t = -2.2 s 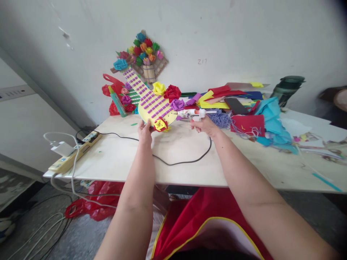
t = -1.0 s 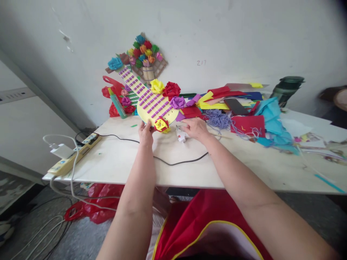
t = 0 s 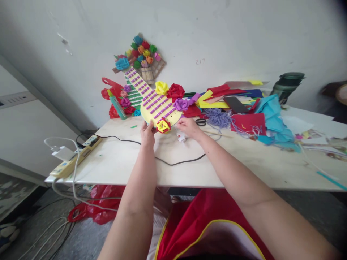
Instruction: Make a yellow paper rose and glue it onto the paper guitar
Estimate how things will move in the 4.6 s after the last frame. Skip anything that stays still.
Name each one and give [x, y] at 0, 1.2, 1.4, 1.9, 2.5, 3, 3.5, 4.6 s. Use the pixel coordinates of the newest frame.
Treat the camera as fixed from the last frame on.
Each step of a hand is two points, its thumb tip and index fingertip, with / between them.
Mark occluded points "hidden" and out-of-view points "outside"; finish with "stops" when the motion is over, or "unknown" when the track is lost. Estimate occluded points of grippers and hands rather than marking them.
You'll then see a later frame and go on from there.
white hot glue gun: [182, 136] [182, 136] [182, 136] [182, 136] [189, 125] [195, 115] [192, 118] [192, 117]
right hand: [175, 126]/[176, 128] [171, 146]/[173, 150] [172, 151]/[179, 153] [190, 127]/[186, 124] [192, 129]/[191, 127] [191, 124]/[193, 123] [188, 126]/[190, 124] [189, 125]/[190, 120]

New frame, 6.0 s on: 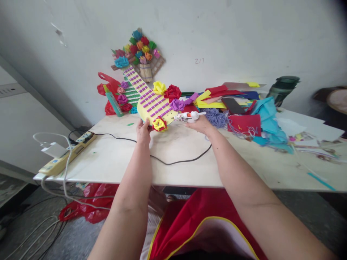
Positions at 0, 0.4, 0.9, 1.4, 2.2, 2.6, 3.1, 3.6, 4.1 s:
yellow paper guitar with purple weave: [151, 102] [151, 101] [150, 102] [150, 101] [150, 101] [149, 101] [149, 101] [149, 101] [137, 99]
left hand: [149, 118]/[148, 116] [149, 118]/[148, 116] [149, 118]/[148, 115] [149, 118]/[148, 116] [149, 118]/[147, 115] [148, 118]/[147, 115] [148, 118]/[147, 115] [148, 118]/[147, 115] [141, 117]/[139, 115]

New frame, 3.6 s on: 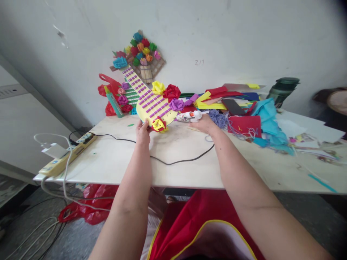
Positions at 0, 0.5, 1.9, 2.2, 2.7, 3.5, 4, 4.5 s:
yellow paper guitar with purple weave: [149, 102] [137, 100] [127, 99] [125, 98] [121, 99] [147, 103] [152, 103] [152, 103]
white hot glue gun: [192, 116] [189, 116] [184, 134] stops
yellow paper rose: hidden [161, 129] [161, 129] [161, 130] [160, 125] [176, 119] [172, 121] [172, 121]
left hand: [149, 119]/[147, 116] [141, 118]/[140, 116] [133, 116]/[133, 115] [132, 116]/[132, 115] [130, 117]/[129, 116] [147, 119]/[146, 118] [150, 120]/[149, 118] [150, 120]/[149, 118]
right hand: [188, 125]/[188, 120] [186, 125]/[187, 120] [161, 128]/[163, 125] [160, 129]/[161, 126] [161, 124]/[160, 121] [179, 120]/[178, 114] [176, 122]/[173, 114] [176, 120]/[173, 114]

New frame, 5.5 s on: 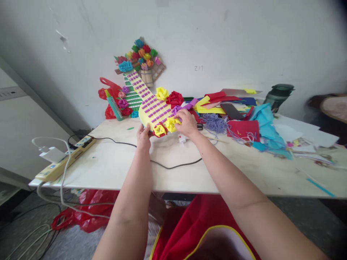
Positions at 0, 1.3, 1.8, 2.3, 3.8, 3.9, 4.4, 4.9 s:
right hand: [177, 123]/[174, 119] [177, 121]/[180, 115] [175, 121]/[179, 119] [175, 121]/[179, 120] [179, 123]/[180, 122] [179, 124]/[179, 123] stops

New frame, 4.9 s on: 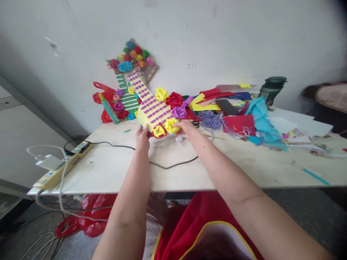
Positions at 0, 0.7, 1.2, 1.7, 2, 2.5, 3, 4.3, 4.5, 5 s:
yellow paper guitar with purple weave: [152, 108] [152, 107] [152, 107] [152, 107] [149, 107] [137, 108] [144, 107] [150, 106] stops
yellow paper rose: [172, 126] [173, 125] [173, 126] [172, 125] [172, 125] [164, 117] [168, 120] [172, 122] stops
left hand: [149, 125]/[148, 121] [150, 124]/[148, 121] [150, 124]/[148, 121] [150, 125]/[148, 120] [149, 124]/[147, 121] [142, 124]/[141, 123] [146, 124]/[144, 122] [151, 124]/[149, 120] stops
right hand: [172, 126]/[174, 124] [171, 124]/[174, 124] [170, 124]/[173, 124] [170, 123]/[174, 124] [173, 120]/[173, 122] [181, 118]/[178, 119] [173, 120]/[172, 123] [173, 122]/[174, 123] stops

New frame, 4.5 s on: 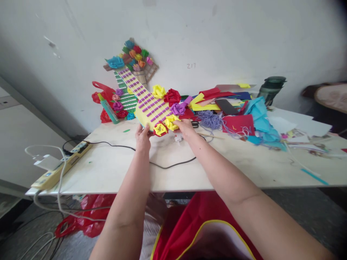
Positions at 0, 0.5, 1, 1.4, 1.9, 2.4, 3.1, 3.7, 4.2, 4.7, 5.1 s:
yellow paper guitar with purple weave: [149, 105] [147, 105] [149, 106] [149, 105] [150, 105] [148, 105] [149, 105] [149, 105] [143, 107] stops
yellow paper rose: [172, 122] [171, 122] [172, 123] [173, 123] [173, 123] [172, 123] [172, 123] [172, 123] [169, 120] [165, 117] [166, 117]
right hand: [173, 122]/[174, 122] [170, 122]/[172, 122] [173, 124]/[172, 122] [173, 124]/[173, 122] [174, 124]/[174, 122] [175, 124]/[174, 121] [174, 123]/[174, 122] [173, 123]/[173, 121] [179, 117]/[178, 113] [171, 124]/[178, 103] [169, 126]/[178, 106]

